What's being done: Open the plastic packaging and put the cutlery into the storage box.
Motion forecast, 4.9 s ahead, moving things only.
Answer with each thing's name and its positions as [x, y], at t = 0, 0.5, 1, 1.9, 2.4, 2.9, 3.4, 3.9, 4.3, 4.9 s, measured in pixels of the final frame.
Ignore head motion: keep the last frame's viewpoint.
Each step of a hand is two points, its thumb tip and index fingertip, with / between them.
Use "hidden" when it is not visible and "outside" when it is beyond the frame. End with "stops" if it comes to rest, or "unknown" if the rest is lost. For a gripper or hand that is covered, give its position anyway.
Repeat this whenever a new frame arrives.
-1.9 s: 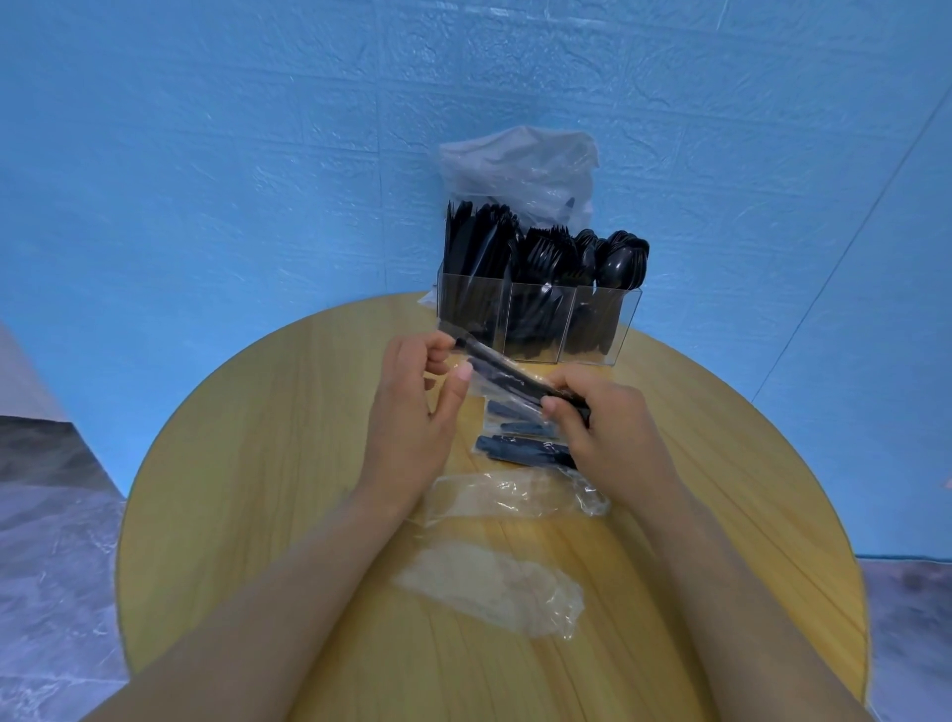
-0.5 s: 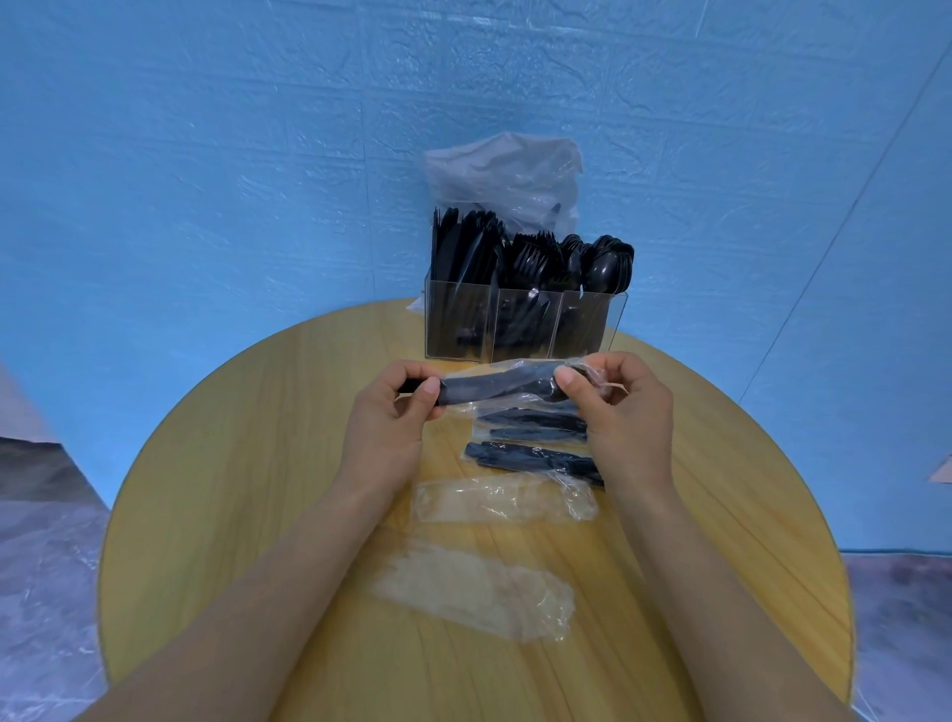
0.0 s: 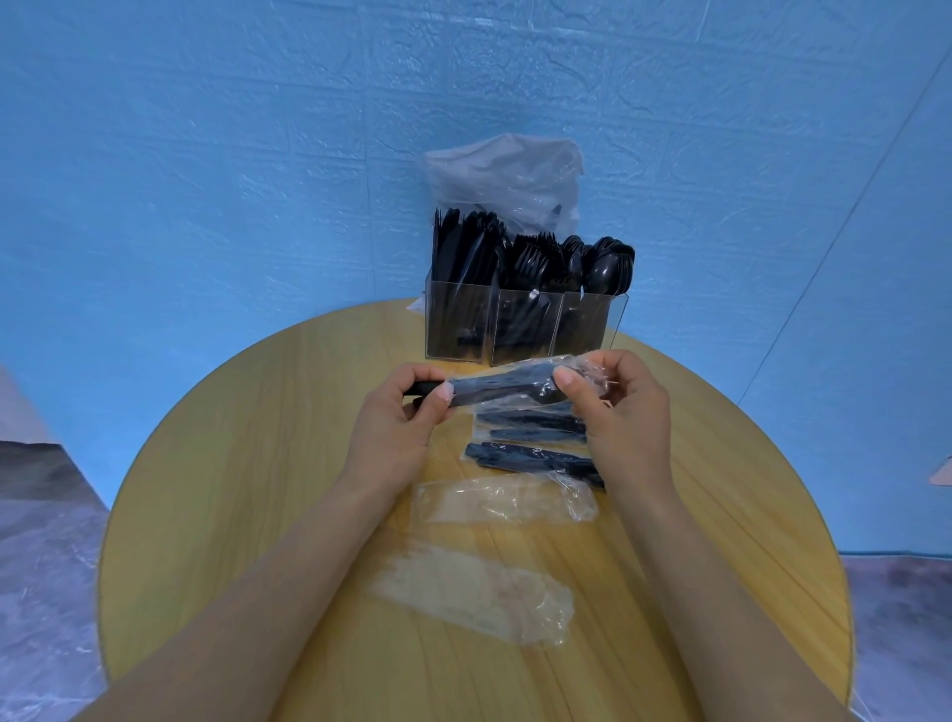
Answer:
clear plastic cutlery wrapper: [518, 383] [540, 380] [585, 344] [523, 516] stops
black plastic spoon: [498, 387] [494, 387] [427, 315] [459, 324] [502, 380] [522, 387] [504, 300] [440, 258] [430, 259] [433, 263]
black plastic knife: hidden hidden hidden hidden hidden hidden [529, 299] [521, 257] [512, 218] [472, 263]
black plastic fork: hidden hidden hidden hidden hidden hidden [509, 300] [441, 258] stops
left hand: [444, 384]/[450, 376] [445, 387]/[452, 372] [382, 348]/[379, 336] [410, 346]/[408, 331] [466, 390]/[470, 376] [514, 402]/[506, 373] [491, 318]/[500, 338] [426, 265]/[446, 292] [417, 263]/[439, 284] [426, 268]/[449, 288]
right hand: [562, 364]/[571, 369] [609, 353]/[602, 364] [650, 354]/[638, 347] [485, 438]/[501, 460] [584, 337]/[566, 344] [582, 332]/[564, 348] [555, 289]/[547, 292] [574, 228]/[574, 210] [556, 173]/[563, 145] [482, 233]/[485, 232]

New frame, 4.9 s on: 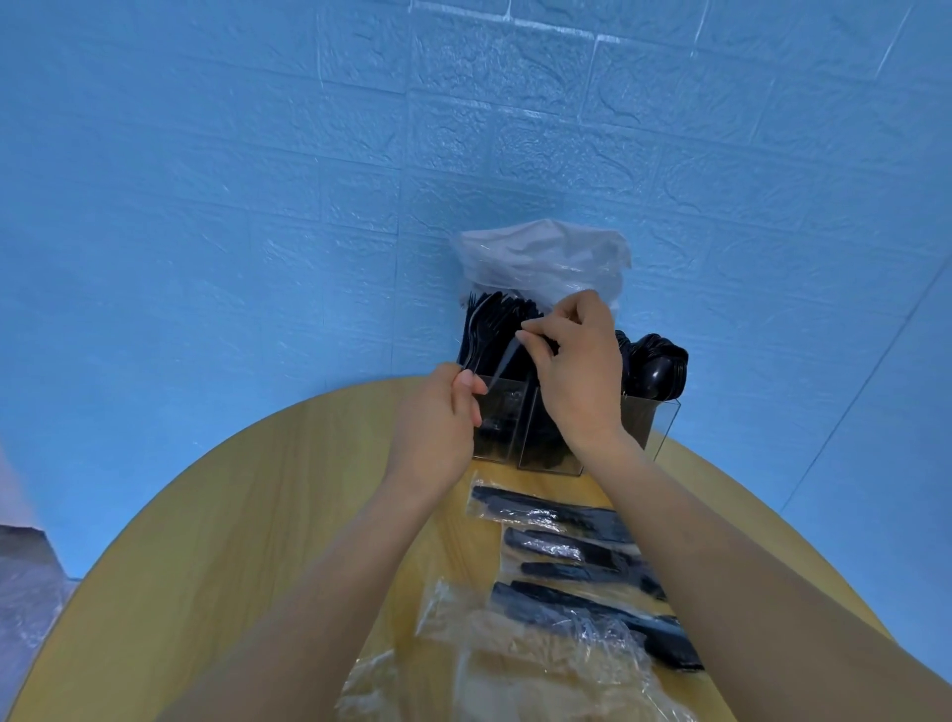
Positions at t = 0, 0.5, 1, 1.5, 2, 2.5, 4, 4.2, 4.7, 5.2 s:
clear plastic cutlery wrapper: [598, 622] [598, 622] [598, 622] [598, 622] [598, 622] [598, 622] [598, 622] [598, 622] [598, 622] [573, 614]
black plastic spoon: [467, 357] [544, 380] [553, 390] [516, 370] [514, 375] [526, 381] [649, 381] [650, 381] hidden hidden
black plastic fork: [472, 351] [555, 369] [577, 388] [577, 365] [598, 345] hidden hidden hidden hidden hidden
left hand: [459, 363]/[483, 386] [529, 392]/[551, 414] [542, 406]/[557, 419] [506, 388]/[523, 411] [504, 391]/[521, 405] [519, 398]/[525, 410] [602, 408]/[617, 382] [608, 412]/[622, 377] [568, 473]/[579, 433] [542, 594]/[550, 550]
right hand: [523, 327]/[525, 324] [585, 335]/[589, 338] [613, 334]/[615, 349] [642, 321]/[640, 332] [624, 308]/[629, 300] [581, 335]/[575, 325] [653, 361]/[653, 346] [655, 370]/[652, 343] [611, 468]/[600, 461] [592, 618]/[586, 596]

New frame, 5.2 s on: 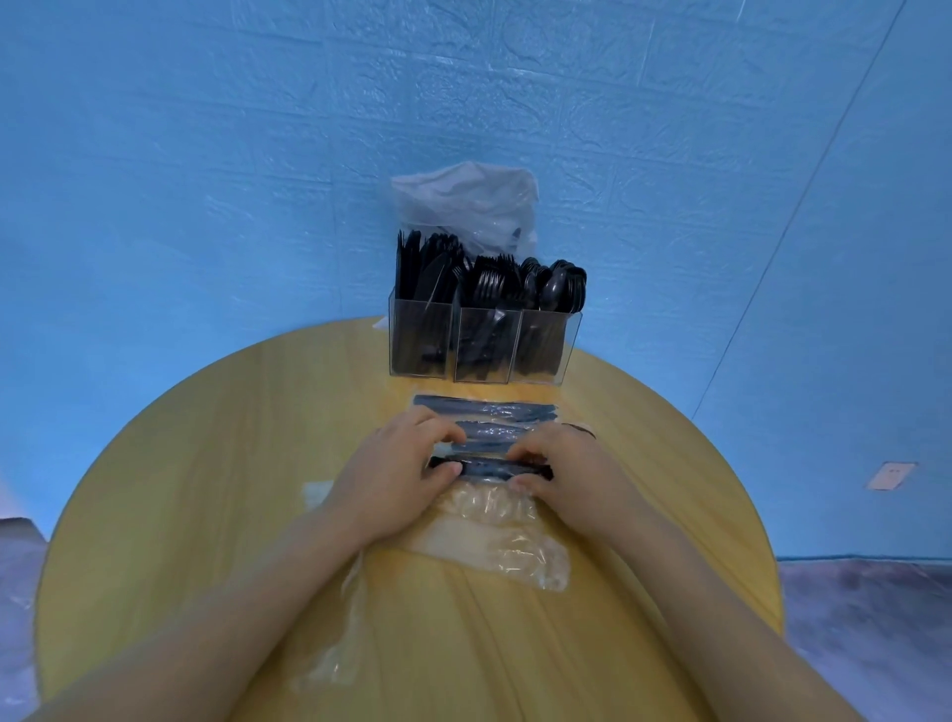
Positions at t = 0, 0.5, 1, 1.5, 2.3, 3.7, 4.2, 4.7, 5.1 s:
clear plastic cutlery wrapper: [488, 469] [455, 404] [460, 409] [457, 398] [455, 406] [487, 389] [521, 352] [437, 425] [438, 463]
black plastic spoon: hidden hidden hidden hidden hidden [455, 394] [407, 372] [382, 326] [427, 337]
left hand: [464, 457]/[471, 427] [418, 394]/[422, 393] [426, 392]/[436, 384] [380, 356]/[396, 354] [424, 393]/[426, 387] [422, 395]/[431, 381] [386, 373]/[392, 362] [346, 351]/[347, 336] [391, 355]/[394, 335]
right hand: [503, 471]/[500, 458] [489, 395]/[485, 415] [487, 411]/[484, 421] [506, 395]/[501, 411] [486, 404]/[483, 418] [544, 374]/[543, 369] [610, 361]/[613, 360] [504, 405]/[502, 413] [497, 301]/[489, 307]

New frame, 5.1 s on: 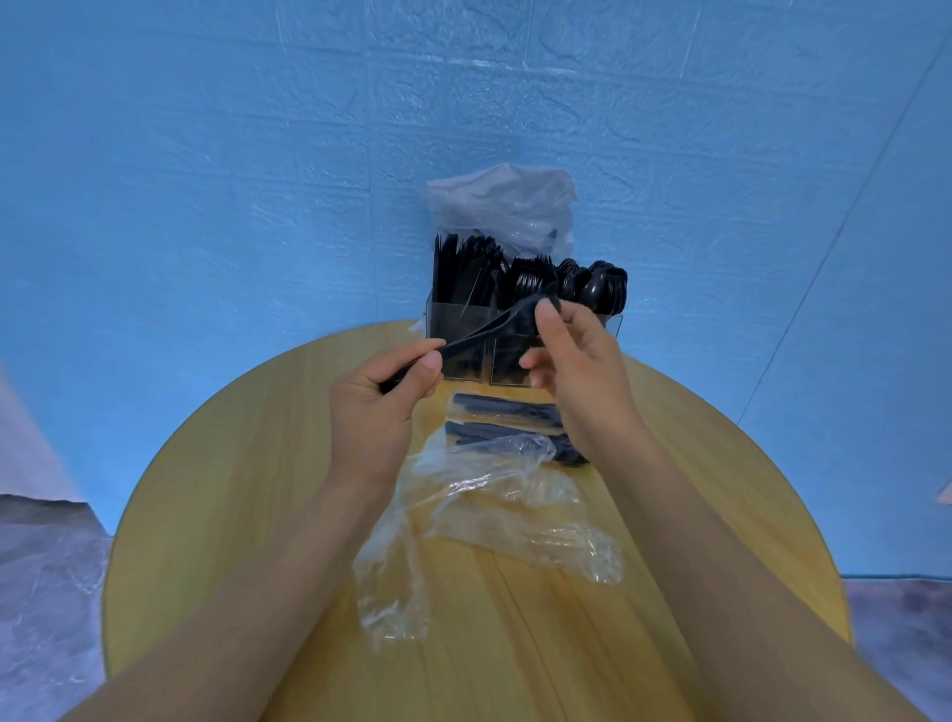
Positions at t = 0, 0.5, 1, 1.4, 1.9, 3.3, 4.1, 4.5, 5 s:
black plastic spoon: [469, 341] [499, 322] [496, 298] [445, 304] [425, 304] [482, 322] [476, 323] [494, 327] [630, 272]
black plastic knife: hidden hidden [518, 288] [516, 286] [483, 262] hidden hidden hidden hidden
black plastic fork: hidden hidden [499, 298] [446, 301] [426, 300] [530, 292] [525, 292] hidden hidden
left hand: [432, 359]/[436, 339] [489, 328]/[479, 327] [491, 313]/[504, 338] [445, 319]/[458, 337] [425, 318]/[443, 336] [482, 339]/[487, 359] [472, 338]/[481, 355] [491, 339]/[498, 358] [537, 320]/[544, 301]
right hand: [539, 304]/[529, 310] [537, 270]/[529, 290] [537, 255]/[532, 269] [552, 233]/[557, 250] [514, 220]/[500, 217] [595, 244]/[595, 243] [530, 280]/[530, 279] [533, 273]/[518, 270] [679, 242]/[690, 234]

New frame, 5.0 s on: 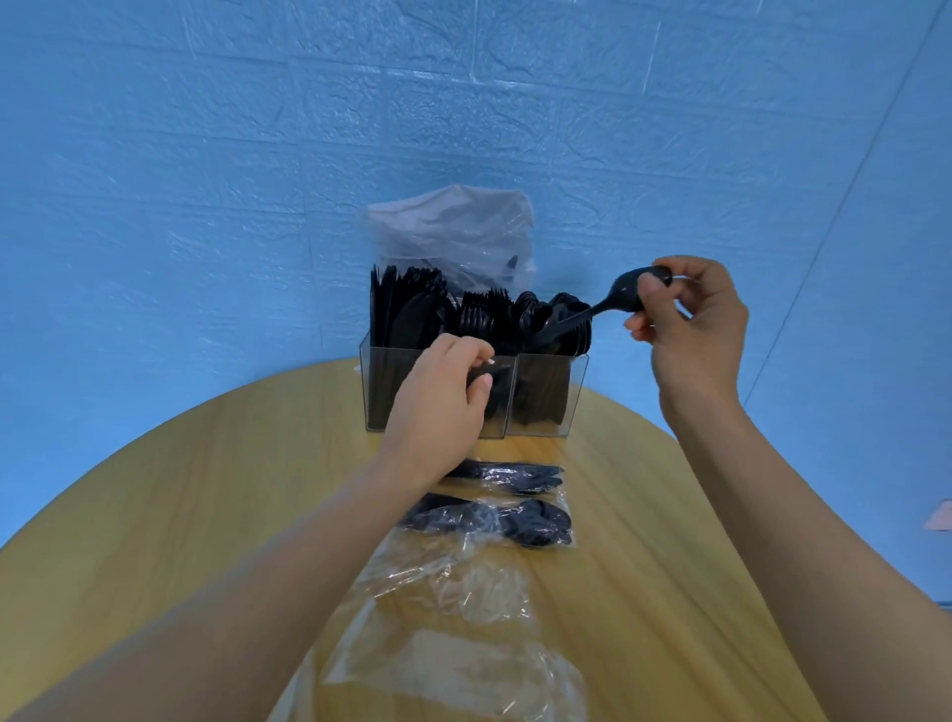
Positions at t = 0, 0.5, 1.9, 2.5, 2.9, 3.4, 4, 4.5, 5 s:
clear plastic cutlery wrapper: [488, 520] [488, 520] [461, 509] [437, 471] [430, 461] [443, 437] [438, 458] [453, 445] [460, 442]
black plastic spoon: [592, 311] [563, 322] hidden hidden hidden hidden hidden hidden hidden
left hand: [486, 368]/[495, 344] [501, 396]/[508, 343] [430, 529]/[436, 481] [385, 445]/[390, 445] [355, 430]/[359, 436] [360, 434]/[348, 440] [369, 446]/[364, 421] [353, 439]/[355, 442] [349, 440]/[375, 436]
right hand: [647, 277]/[659, 268] [591, 286]/[604, 266] [483, 512]/[482, 487] [475, 487]/[467, 476] [471, 495]/[467, 473] [500, 467]/[491, 478] [498, 478]/[500, 515] [540, 421]/[541, 430] [559, 415]/[553, 438]

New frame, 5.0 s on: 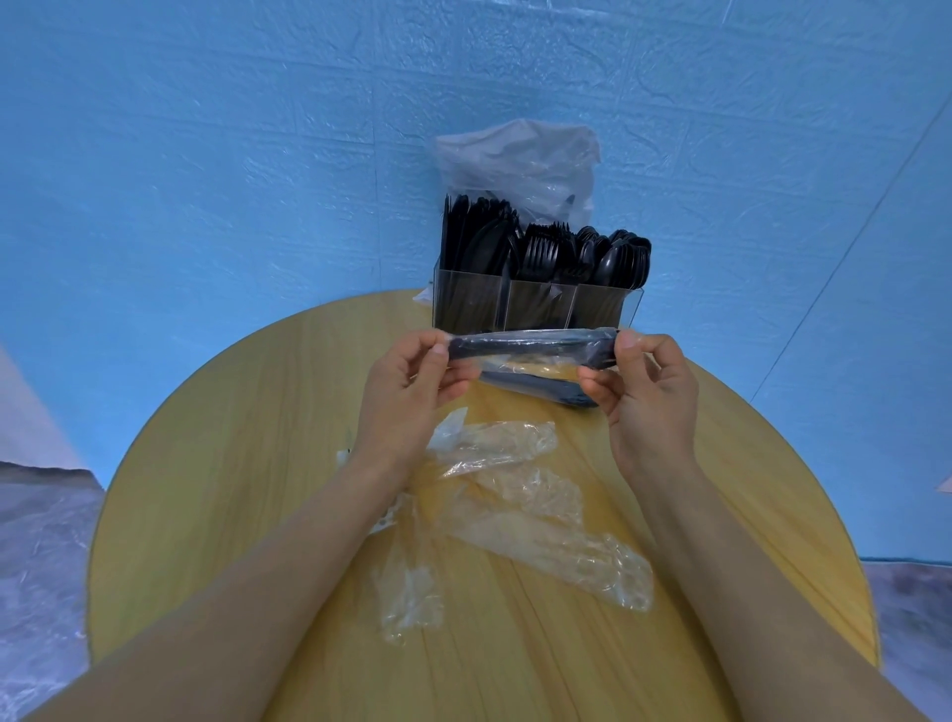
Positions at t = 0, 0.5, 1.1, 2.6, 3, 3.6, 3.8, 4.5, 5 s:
clear plastic cutlery wrapper: [533, 351] [532, 355] [529, 359] [486, 448] stops
black plastic spoon: hidden [532, 356] [509, 362] [522, 312] [535, 285] [462, 264] [426, 244] [426, 258] [468, 264]
black plastic knife: hidden hidden hidden [525, 312] [538, 282] [581, 211] [534, 220] hidden hidden
black plastic fork: hidden hidden hidden [522, 317] [534, 290] [474, 275] [439, 255] [444, 264] [491, 274]
left hand: [439, 342]/[461, 340] [445, 336]/[478, 350] [454, 349]/[466, 351] [483, 321]/[489, 315] [494, 299]/[517, 309] [428, 291]/[445, 298] [399, 279]/[415, 279] [403, 290]/[417, 287] [450, 296]/[458, 294]
right hand: [623, 332]/[618, 350] [624, 337]/[624, 348] [610, 348]/[598, 343] [593, 253]/[585, 270] [582, 229]/[567, 239] [648, 171]/[626, 182] [580, 162]/[569, 186] [503, 231]/[494, 208] [520, 241]/[520, 242]

